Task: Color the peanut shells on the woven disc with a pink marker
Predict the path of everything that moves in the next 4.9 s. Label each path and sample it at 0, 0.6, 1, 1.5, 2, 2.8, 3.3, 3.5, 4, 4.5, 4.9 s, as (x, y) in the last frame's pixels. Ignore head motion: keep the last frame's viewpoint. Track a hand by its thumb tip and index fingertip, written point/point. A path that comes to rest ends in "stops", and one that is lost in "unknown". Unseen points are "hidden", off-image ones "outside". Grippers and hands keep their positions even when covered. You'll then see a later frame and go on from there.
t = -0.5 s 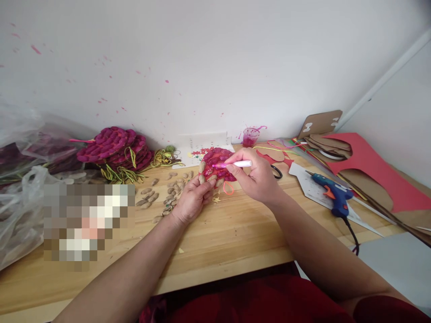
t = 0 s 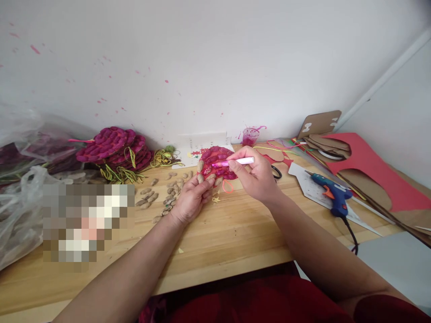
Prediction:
pink and white marker: (234, 162) (230, 166) (230, 166) (227, 169) (231, 165) (230, 166) (229, 167) (229, 165) (226, 169) (229, 166) (225, 170)
right hand: (229, 161)/(230, 162) (226, 164)/(226, 167) (225, 165)/(226, 168) (224, 166)/(225, 168) (225, 165)/(226, 167) (226, 164)/(227, 166) (224, 167)/(224, 168) (224, 166)/(225, 168) (223, 167)/(224, 168) (224, 166)/(225, 168) (220, 169)/(221, 172)

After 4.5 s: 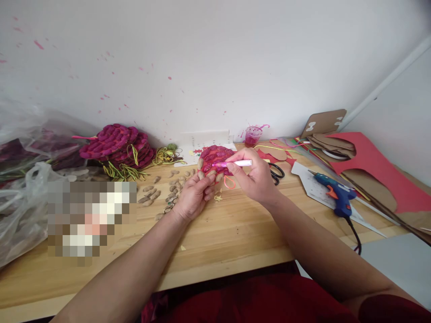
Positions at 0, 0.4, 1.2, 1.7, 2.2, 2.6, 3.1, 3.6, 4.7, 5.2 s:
pink and white marker: (232, 164) (228, 168) (229, 167) (235, 161) (269, 119) (258, 127) (264, 120) (237, 161) (233, 167) (236, 163)
right hand: (227, 164)/(228, 166) (223, 168)/(224, 170) (227, 164)/(228, 167) (231, 159)/(233, 162) (264, 118)/(266, 122) (252, 128)/(257, 131) (258, 120)/(262, 123) (231, 157)/(235, 160) (228, 165)/(231, 166) (231, 161)/(234, 162)

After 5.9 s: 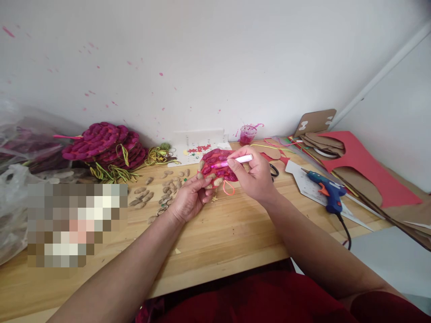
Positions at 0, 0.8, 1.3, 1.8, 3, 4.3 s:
pink and white marker: (233, 161) (231, 165) (230, 167) (230, 167) (229, 171) (227, 169)
right hand: (229, 159)/(231, 161) (228, 162)/(232, 164) (225, 165)/(228, 169) (227, 163)/(231, 167) (224, 167)/(228, 171) (223, 167)/(226, 170)

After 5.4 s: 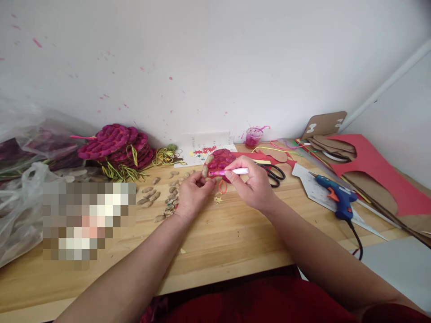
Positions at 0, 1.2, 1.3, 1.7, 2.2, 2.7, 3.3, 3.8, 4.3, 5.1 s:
magenta woven disc with peanut shells: (221, 163) (218, 163) (219, 163) (219, 163) (220, 161) (220, 158) (223, 158) (221, 157) (220, 157) (212, 156)
pink and white marker: (230, 172) (231, 173) (231, 173) (233, 173) (231, 177) (235, 167) (231, 173) (236, 169) (232, 171) (258, 127)
left hand: (216, 179)/(212, 182) (211, 168)/(215, 172) (212, 169)/(216, 173) (219, 175)/(217, 174) (214, 173)/(213, 178) (214, 172)/(215, 173) (214, 175)/(218, 172) (214, 174)/(216, 170) (213, 172)/(215, 170) (207, 168)/(210, 169)
right hand: (228, 169)/(230, 171) (227, 171)/(229, 176) (227, 171)/(229, 176) (228, 173)/(230, 176) (225, 177)/(226, 180) (233, 167)/(235, 170) (229, 171)/(230, 173) (231, 169)/(232, 172) (229, 171)/(230, 173) (253, 128)/(258, 130)

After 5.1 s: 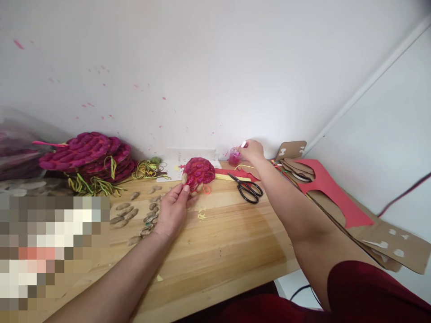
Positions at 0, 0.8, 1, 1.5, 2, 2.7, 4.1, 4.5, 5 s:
pink and white marker: (240, 147) (226, 175) (214, 188) (212, 191) (210, 192) (209, 196) (208, 198) (211, 195) (212, 192)
right hand: (236, 148)/(240, 150) (224, 170)/(227, 172) (209, 188)/(210, 190) (207, 191)/(208, 192) (207, 191)/(207, 193) (205, 197)/(203, 198) (204, 199)/(203, 199) (207, 196)/(206, 197) (210, 192)/(211, 194)

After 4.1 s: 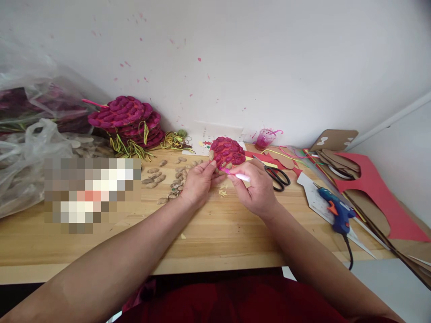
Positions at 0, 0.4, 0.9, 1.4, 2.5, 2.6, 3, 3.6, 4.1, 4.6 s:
pink and white marker: (235, 175) (239, 173) (241, 170) (245, 167) (247, 167) (246, 166) (252, 164) (250, 165) (243, 169) (244, 168)
right hand: (231, 176)/(230, 176) (234, 173)/(234, 175) (238, 169)/(239, 172) (244, 165)/(246, 167) (244, 165)/(245, 167) (244, 165)/(245, 167) (246, 163)/(247, 166) (245, 164)/(246, 167) (241, 167)/(241, 170) (242, 166)/(242, 170)

